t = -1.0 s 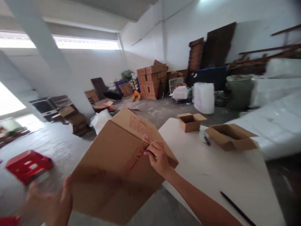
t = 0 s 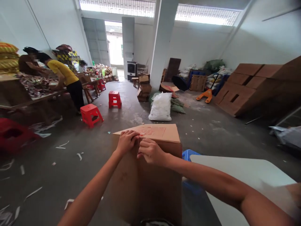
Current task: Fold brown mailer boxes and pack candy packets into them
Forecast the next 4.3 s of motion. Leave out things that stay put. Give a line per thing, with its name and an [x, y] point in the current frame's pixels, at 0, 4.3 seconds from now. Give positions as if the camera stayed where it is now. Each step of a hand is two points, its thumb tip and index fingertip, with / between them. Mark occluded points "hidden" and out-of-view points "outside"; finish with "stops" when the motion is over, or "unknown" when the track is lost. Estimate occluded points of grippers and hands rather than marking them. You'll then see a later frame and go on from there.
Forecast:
large cardboard carton with red print: [147, 173] [127, 145]
left hand: [136, 135]/[138, 134] [113, 146]/[115, 146]
right hand: [134, 156]/[140, 158] [152, 129]/[152, 132]

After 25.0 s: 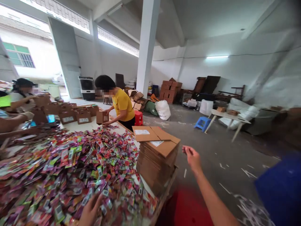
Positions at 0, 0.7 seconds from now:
flat brown mailer box with white label: [150, 133] [142, 134]
right hand: [186, 150]/[183, 150] [172, 127]/[170, 128]

